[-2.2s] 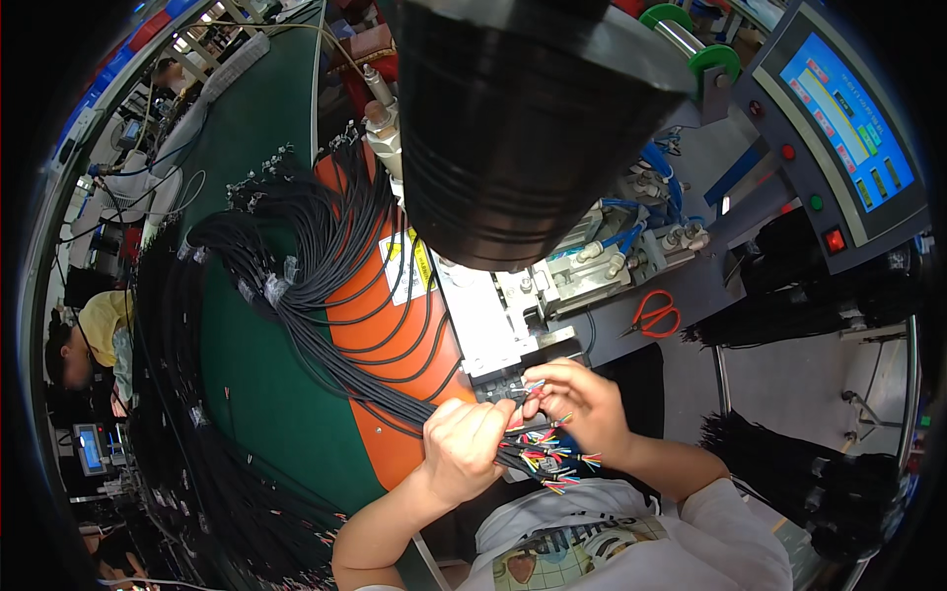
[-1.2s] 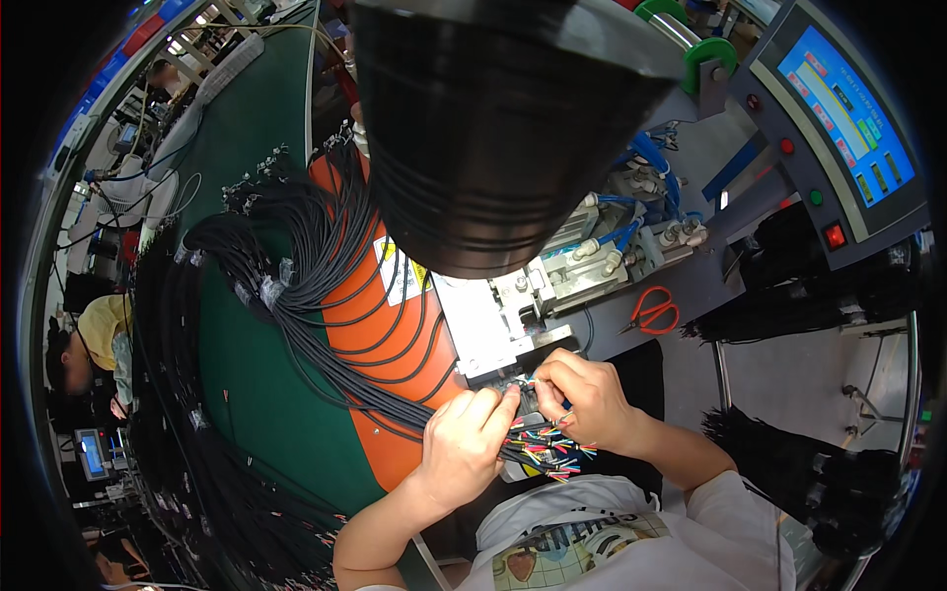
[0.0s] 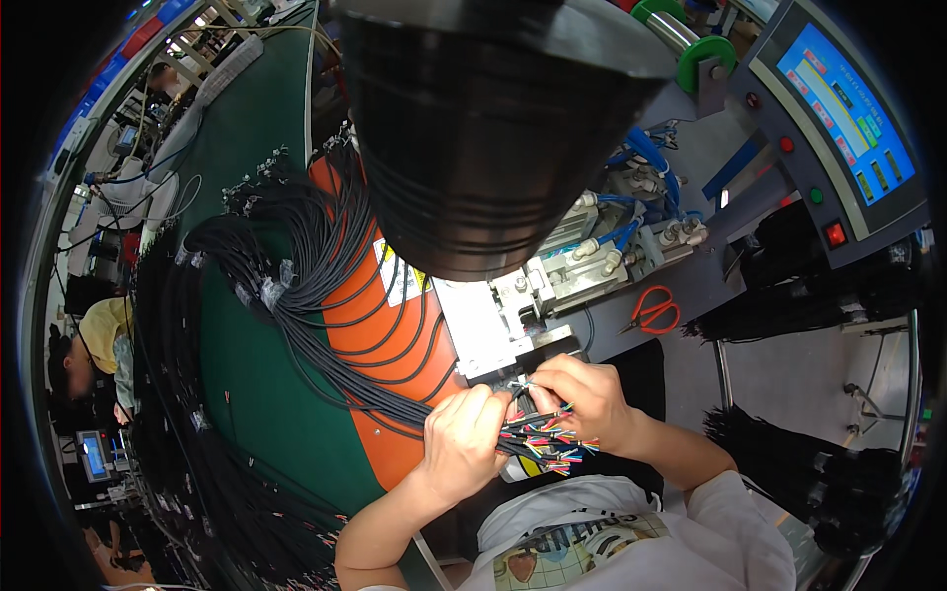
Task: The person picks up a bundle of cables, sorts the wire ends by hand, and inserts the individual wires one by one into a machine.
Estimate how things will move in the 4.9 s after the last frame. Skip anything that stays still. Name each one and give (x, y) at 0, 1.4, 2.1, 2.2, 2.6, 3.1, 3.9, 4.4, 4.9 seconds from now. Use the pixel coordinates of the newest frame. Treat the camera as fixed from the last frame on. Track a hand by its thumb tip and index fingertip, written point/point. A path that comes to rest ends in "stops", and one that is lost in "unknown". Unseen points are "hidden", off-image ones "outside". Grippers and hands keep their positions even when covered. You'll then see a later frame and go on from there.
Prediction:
left hand: (509, 422)/(510, 401) (509, 425)/(521, 384) (465, 421)/(471, 392) (473, 421)/(473, 393) (504, 442)/(488, 398) (507, 455)/(491, 415) (522, 430)/(512, 414) (510, 464)/(516, 421) (509, 435)/(521, 390)
right hand: (536, 392)/(537, 382) (536, 382)/(537, 369) (544, 380)/(542, 364) (540, 420)/(511, 399) (520, 411)/(507, 395) (520, 416)/(501, 399) (536, 407)/(518, 396) (530, 412)/(516, 406) (540, 393)/(550, 389)

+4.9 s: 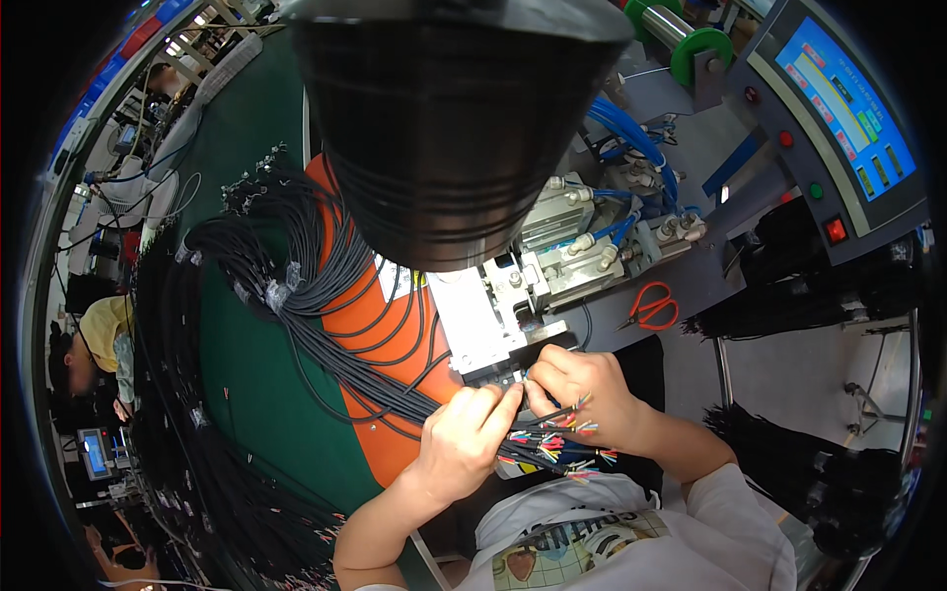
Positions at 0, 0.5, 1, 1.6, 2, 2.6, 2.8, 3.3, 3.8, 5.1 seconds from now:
left hand: (505, 432)/(517, 387) (506, 429)/(521, 385) (507, 422)/(516, 384) (506, 415)/(515, 380) (455, 425)/(469, 393) (504, 433)/(493, 401) (504, 432)/(501, 398) (512, 417)/(501, 409) (514, 448)/(505, 415) (483, 448)/(502, 425)
right hand: (536, 389)/(547, 385) (534, 384)/(535, 374) (537, 388)/(536, 379) (533, 376)/(537, 370) (532, 374)/(536, 370) (527, 406)/(517, 387) (525, 397)/(517, 385) (513, 431)/(506, 384) (531, 407)/(513, 399) (524, 431)/(507, 426)

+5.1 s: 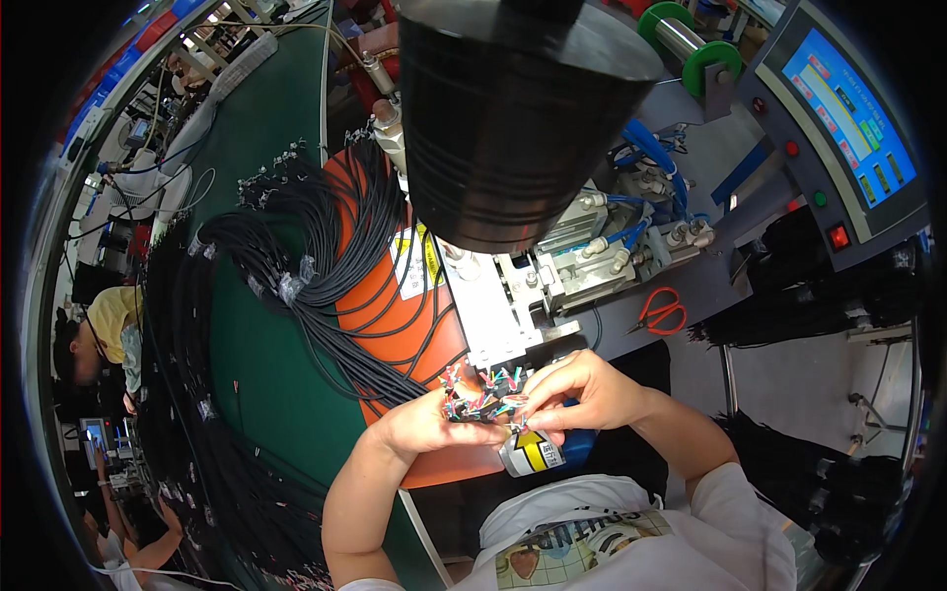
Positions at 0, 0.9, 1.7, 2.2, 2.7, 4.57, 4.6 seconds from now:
left hand: (495, 444)/(514, 421) (510, 419)/(510, 420) (512, 426)/(532, 381) (515, 428)/(530, 383) (505, 424)/(532, 375) (518, 448)/(510, 402) (519, 446)/(511, 400)
right hand: (535, 427)/(519, 423) (540, 413)/(532, 404) (546, 381)/(550, 374) (544, 379)/(545, 372) (552, 384)/(549, 372) (543, 394)/(531, 386) (544, 390)/(534, 384)

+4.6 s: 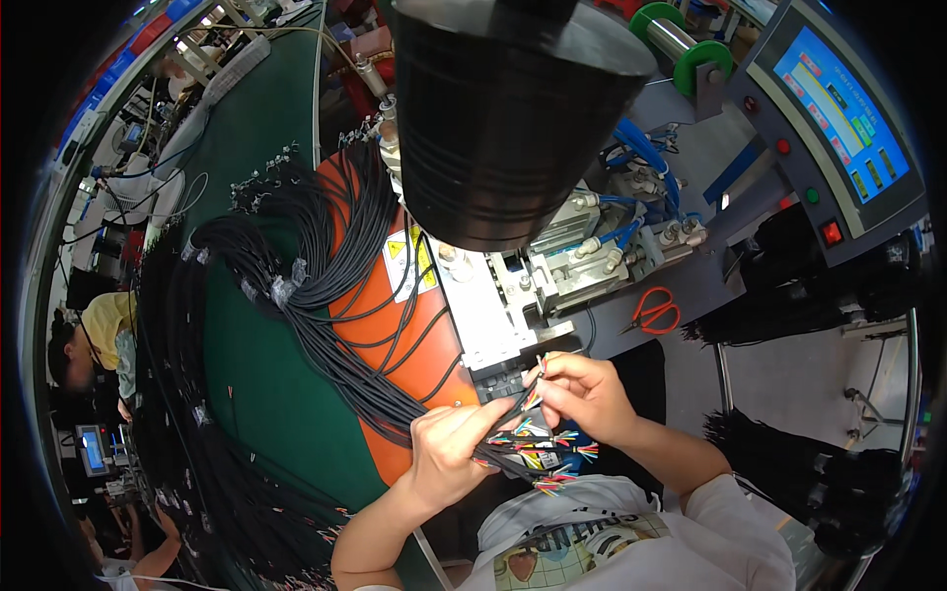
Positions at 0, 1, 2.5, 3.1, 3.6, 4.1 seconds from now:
left hand: (515, 447)/(506, 402) (521, 434)/(510, 420) (506, 433)/(527, 382) (477, 428)/(497, 392) (499, 432)/(494, 395) (504, 440)/(512, 398)
right hand: (539, 391)/(528, 385) (530, 414)/(519, 383) (540, 385)/(542, 375) (534, 374)/(540, 372) (518, 412)/(507, 397) (525, 402)/(523, 396)

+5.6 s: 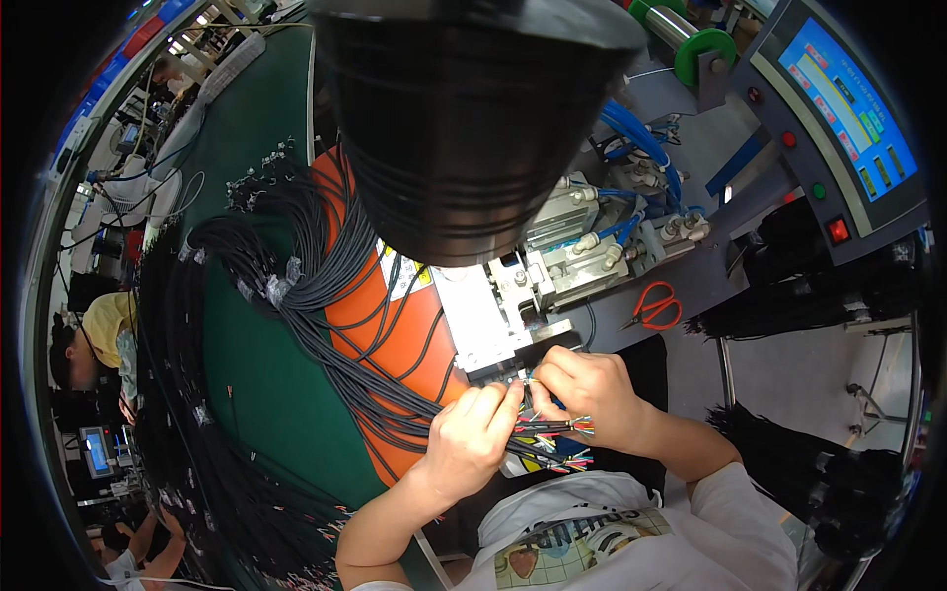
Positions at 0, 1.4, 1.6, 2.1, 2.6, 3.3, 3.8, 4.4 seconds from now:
left hand: (502, 432)/(520, 383) (508, 418)/(522, 378) (505, 420)/(521, 378) (506, 417)/(519, 375) (506, 420)/(522, 377) (507, 411)/(523, 375) (484, 409)/(474, 378) (504, 430)/(500, 406)
right hand: (536, 389)/(551, 385) (541, 384)/(541, 376) (539, 383)/(541, 375) (539, 373)/(538, 360) (531, 376)/(536, 366) (538, 363)/(544, 357) (529, 418)/(509, 385) (533, 401)/(515, 370)

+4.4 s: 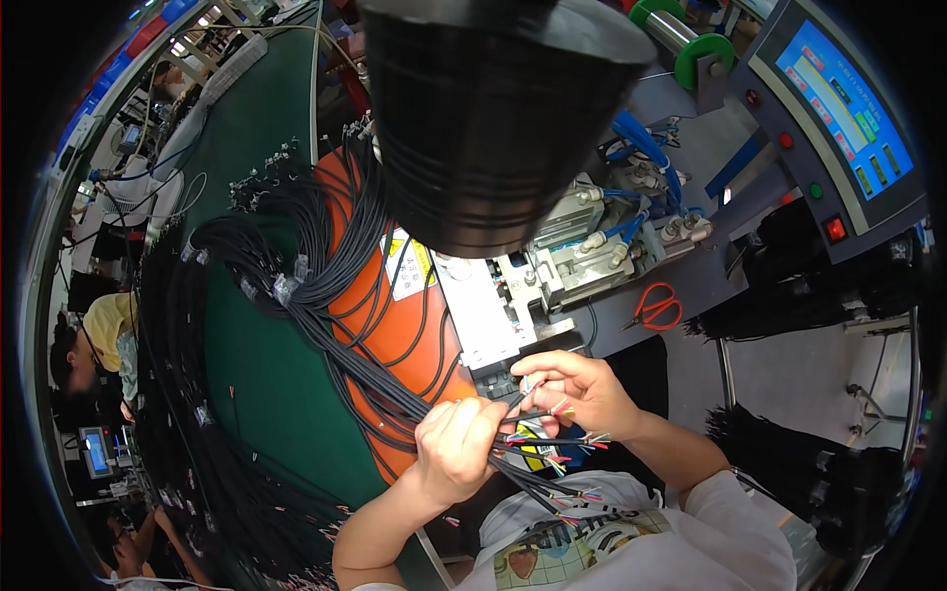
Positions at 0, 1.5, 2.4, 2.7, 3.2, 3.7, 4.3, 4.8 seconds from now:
left hand: (508, 429)/(504, 405) (504, 425)/(520, 380) (505, 422)/(521, 379) (507, 423)/(523, 378) (469, 416)/(480, 383) (522, 408)/(521, 388) (525, 409)/(514, 404) (526, 421)/(518, 414)
right hand: (536, 400)/(518, 370) (540, 381)/(546, 378) (539, 381)/(545, 375) (539, 374)/(538, 364) (550, 396)/(545, 377) (545, 383)/(535, 369) (526, 407)/(516, 378) (542, 399)/(527, 391)

